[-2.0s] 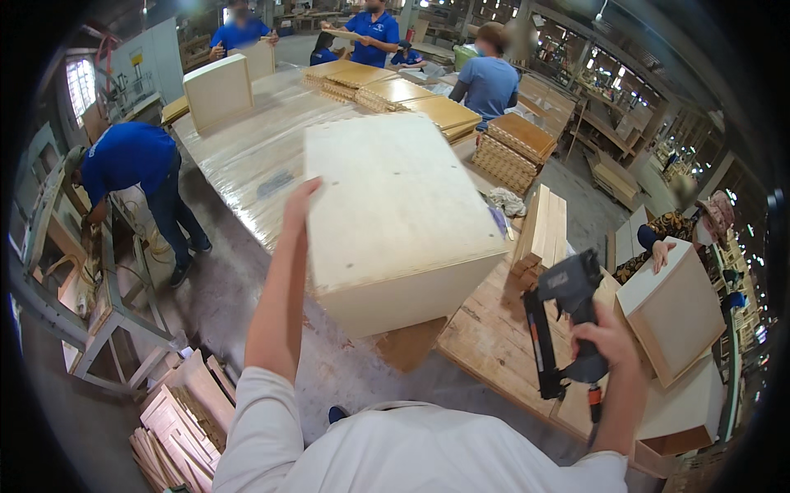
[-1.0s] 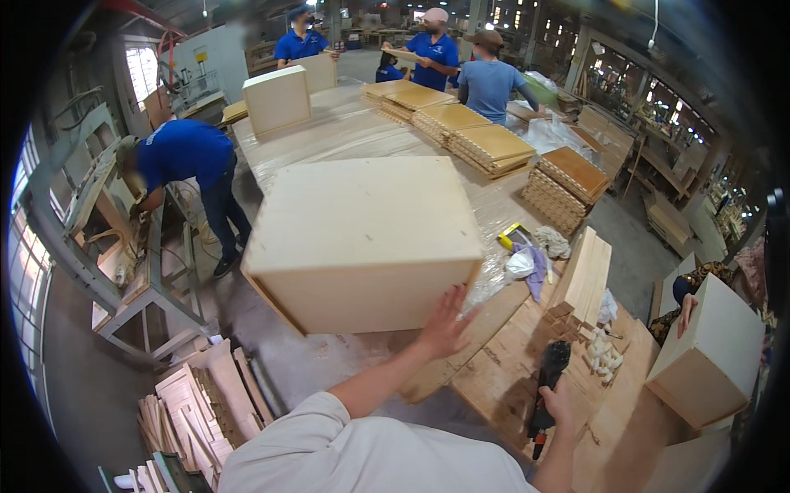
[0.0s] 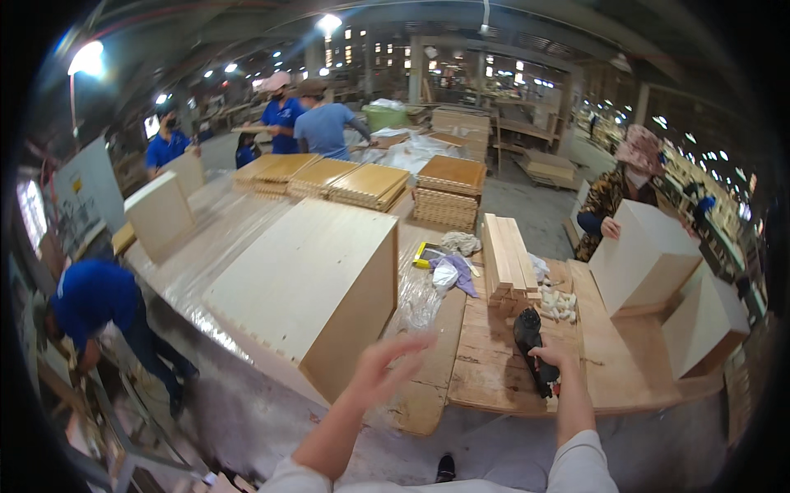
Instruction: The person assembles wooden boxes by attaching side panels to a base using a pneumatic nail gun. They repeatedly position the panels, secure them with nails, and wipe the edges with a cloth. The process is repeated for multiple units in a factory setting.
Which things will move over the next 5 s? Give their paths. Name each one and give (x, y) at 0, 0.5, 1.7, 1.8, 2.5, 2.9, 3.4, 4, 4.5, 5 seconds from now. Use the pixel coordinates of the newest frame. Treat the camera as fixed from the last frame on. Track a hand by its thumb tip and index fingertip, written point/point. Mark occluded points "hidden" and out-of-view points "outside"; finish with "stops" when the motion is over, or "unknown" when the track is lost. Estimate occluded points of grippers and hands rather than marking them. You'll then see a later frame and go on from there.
pale wooden drawer box: (315, 290) (289, 302) (361, 297) (360, 299) (358, 302) (356, 304) (356, 303) (350, 303) (345, 308) (350, 304)
grey pneumatic nail gun: (535, 348) (530, 342) (567, 285) (564, 271) (514, 252) (498, 258) (475, 272) (447, 289) (404, 314) (452, 303)
left hand: (407, 354)/(412, 333) (204, 340)/(217, 329) (356, 395)/(358, 388) (355, 396)/(356, 387) (358, 399)/(360, 395) (357, 398)/(359, 395) (359, 396)/(362, 393) stops
right hand: (530, 352)/(532, 342) (525, 345)/(528, 336) (572, 275)/(561, 262) (575, 261)/(563, 251) (511, 243)/(507, 239) (506, 250)/(500, 246) (487, 269)/(478, 263) (461, 288)/(451, 282) (419, 326)/(410, 307) (474, 312)/(460, 296)

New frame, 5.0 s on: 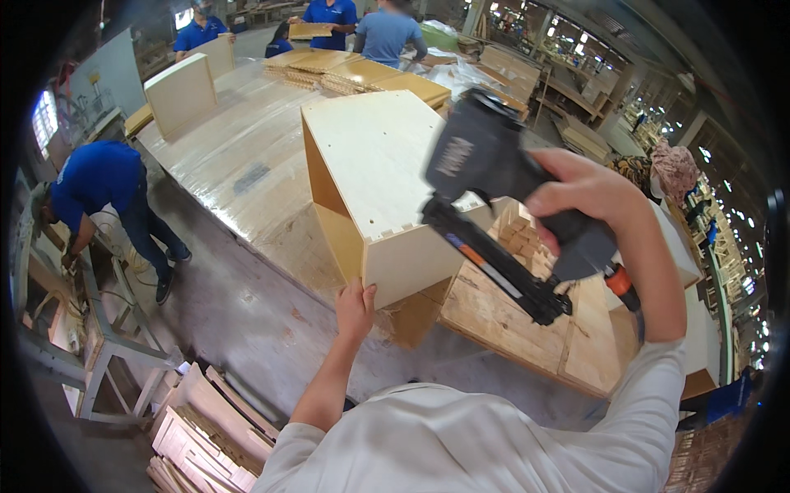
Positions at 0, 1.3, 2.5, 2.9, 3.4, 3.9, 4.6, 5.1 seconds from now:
pale wooden drawer box: (385, 195) (295, 211) (364, 185) (336, 200) (387, 197) (379, 186) stops
grey pneumatic nail gun: (506, 200) (535, 306) (538, 300) stops
white plastic glue bag: hidden (468, 195) (461, 196) (493, 195) (541, 218) (427, 200) (368, 228) (365, 228)
left hand: (374, 284)/(369, 285) (207, 284)/(203, 277) (325, 260)/(307, 207) (253, 231)/(224, 200) (315, 274)/(297, 267) (315, 270)/(316, 267) (346, 289)/(326, 243) (354, 296)/(331, 247)
right hand: (533, 205)/(517, 194) (519, 322)/(533, 300) (461, 199)/(465, 200) (504, 200)/(497, 193) (548, 220)/(539, 200) (433, 192)/(428, 184) (360, 232)/(368, 223) (360, 229)/(364, 218)

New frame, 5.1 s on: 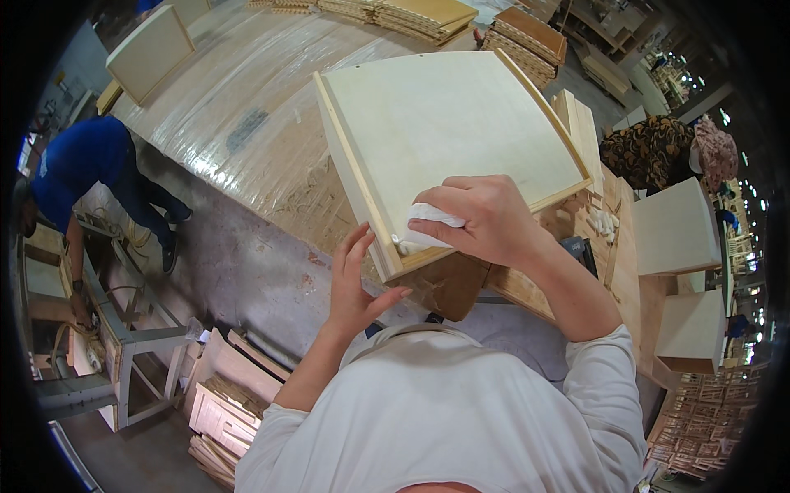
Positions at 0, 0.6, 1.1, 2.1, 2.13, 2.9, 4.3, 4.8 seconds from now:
pale wooden drawer box: (444, 158) (456, 160) (441, 164) (420, 157) (417, 158) (398, 160) (441, 156) (441, 156)
white plastic glue bag: (432, 226) (544, 196) (601, 175) (553, 115) (544, 114) (514, 139) stops
flat wooden strip: hidden hidden hidden hidden hidden (574, 142) (500, 148) (463, 191)
left hand: (406, 288)/(372, 232) (418, 272)/(353, 227) (371, 271)/(340, 248) (359, 276)/(317, 250) (351, 275)/(310, 251) (322, 270)/(307, 260) (482, 169)/(476, 125) (459, 202)/(438, 174)
right hand: (423, 225)/(427, 207) (537, 190)/(543, 181) (596, 167)/(599, 164) (556, 118)/(556, 113) (548, 118)/(548, 114) (554, 164)/(565, 153) (572, 175)/(574, 154) (549, 186)/(540, 174)

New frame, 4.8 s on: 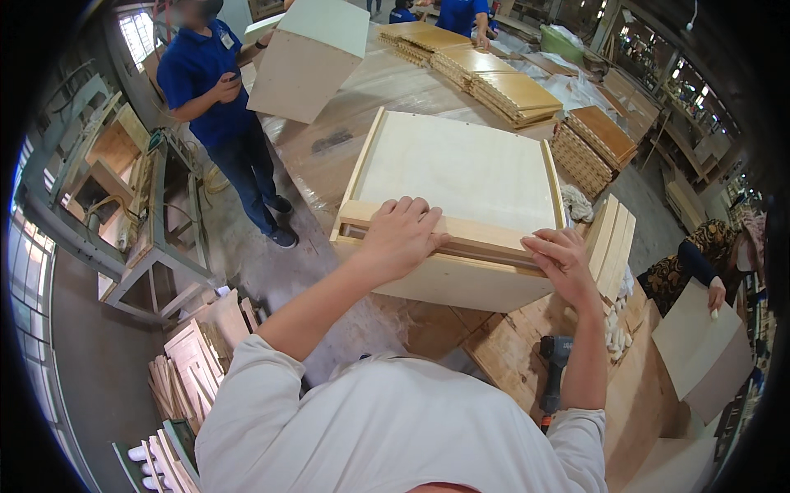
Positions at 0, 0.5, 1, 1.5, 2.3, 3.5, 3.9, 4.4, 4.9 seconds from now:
pale wooden drawer box: (454, 203) (454, 203) (454, 203) (454, 203) (462, 210) (471, 212) (482, 218) (480, 214) (478, 206)
grey pneumatic nail gun: (554, 370) (554, 370) (554, 370) (570, 372) (588, 336) (531, 329) (565, 342) (542, 326) (555, 317)
flat wooden strip: (451, 232) (446, 244) (423, 244) (439, 243) (448, 249) (457, 254) (501, 245) (499, 247) (503, 230)
left hand: (443, 239)/(435, 212) (443, 254)/(438, 220) (385, 259)/(402, 223) (428, 272)/(433, 232) (482, 289)/(483, 262) (482, 288)/(477, 258) (542, 260)/(550, 241) (538, 263)/(555, 250) (554, 246)/(563, 231)
right hand: (538, 257)/(531, 242) (536, 266)/(530, 253) (485, 297)/(489, 275) (560, 373)/(594, 365) (585, 366)/(587, 349) (545, 355)/(533, 341) (561, 360)/(557, 361) (532, 341)/(532, 339) (546, 331)/(544, 330)

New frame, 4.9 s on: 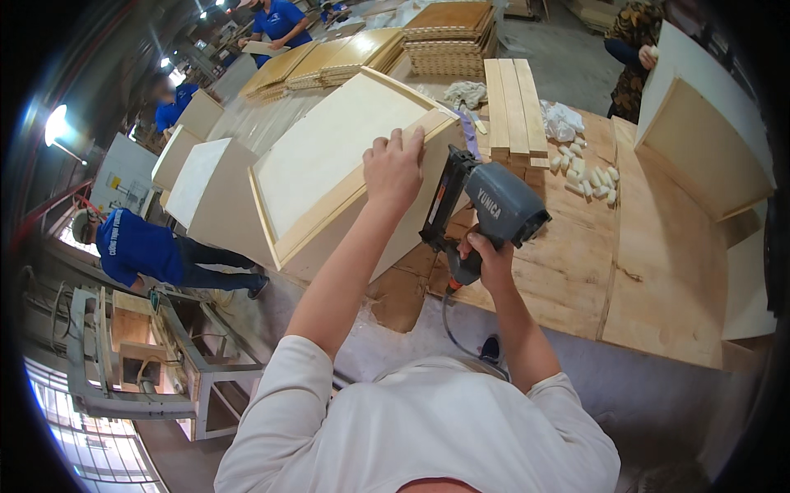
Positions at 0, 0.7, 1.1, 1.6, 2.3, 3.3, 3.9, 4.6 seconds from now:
pale wooden drawer box: (352, 175) (358, 172) (364, 172) (360, 172) (357, 157) (352, 188) (359, 192) (347, 193)
grey pneumatic nail gun: (481, 212) (442, 226) (427, 238) (409, 252) (387, 272) (476, 322) (442, 320) (538, 268)
flat wooden strip: (358, 182) (362, 179) (363, 168) (359, 172) (360, 162) (383, 176) (370, 189) (370, 185)
left hand: (416, 156)/(415, 136) (375, 189)/(379, 166) (342, 210)/(338, 187) (340, 218)/(339, 197) (308, 242)/(305, 212) (352, 252)/(332, 242) (353, 257)/(350, 243) (270, 240)/(258, 237)
right hand: (470, 234)/(471, 233) (437, 244)/(436, 247) (420, 263)/(422, 265) (403, 276)/(404, 271) (383, 298)/(387, 288) (445, 344)/(449, 333) (419, 334)/(426, 323) (520, 283)/(551, 249)

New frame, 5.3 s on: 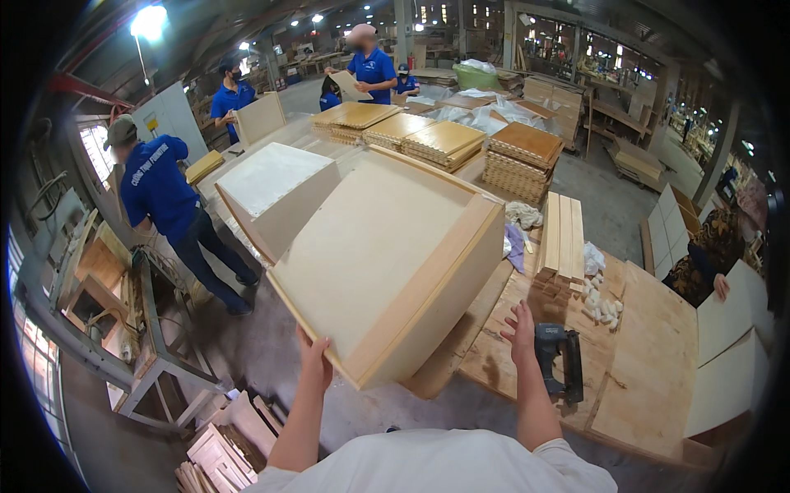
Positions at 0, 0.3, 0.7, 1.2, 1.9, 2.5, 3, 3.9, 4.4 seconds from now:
pale wooden drawer box: (389, 265) (347, 288) (412, 263) (659, 339) (678, 362) stops
grey pneumatic nail gun: (558, 360) (558, 360) (558, 360) (558, 360) (558, 360) (558, 360) (558, 360) (566, 354) (527, 289)
flat wooden strip: (426, 283) (367, 312) (465, 324) (679, 392) (728, 356) (717, 338) (717, 338) hidden hidden
pale wooden drawer box: (278, 195) (278, 195) (278, 195) (278, 195) (278, 195) (288, 201) (325, 197) (391, 265) (386, 267)
left hand: (328, 341)/(308, 312) (295, 376)/(308, 360) (321, 345)/(330, 321) (613, 337)/(614, 313) (585, 354)/(588, 342) (286, 256)/(277, 259) (358, 229)/(347, 232) (345, 361)/(344, 348) (354, 360)/(355, 344)
right hand: (520, 305)/(522, 299) (482, 293)/(468, 287) (543, 327)/(540, 309) (669, 431)/(668, 432) (697, 426)/(701, 423) (523, 295)/(523, 285) (557, 344)/(560, 335) (557, 352)/(565, 338) (534, 286)/(538, 269)

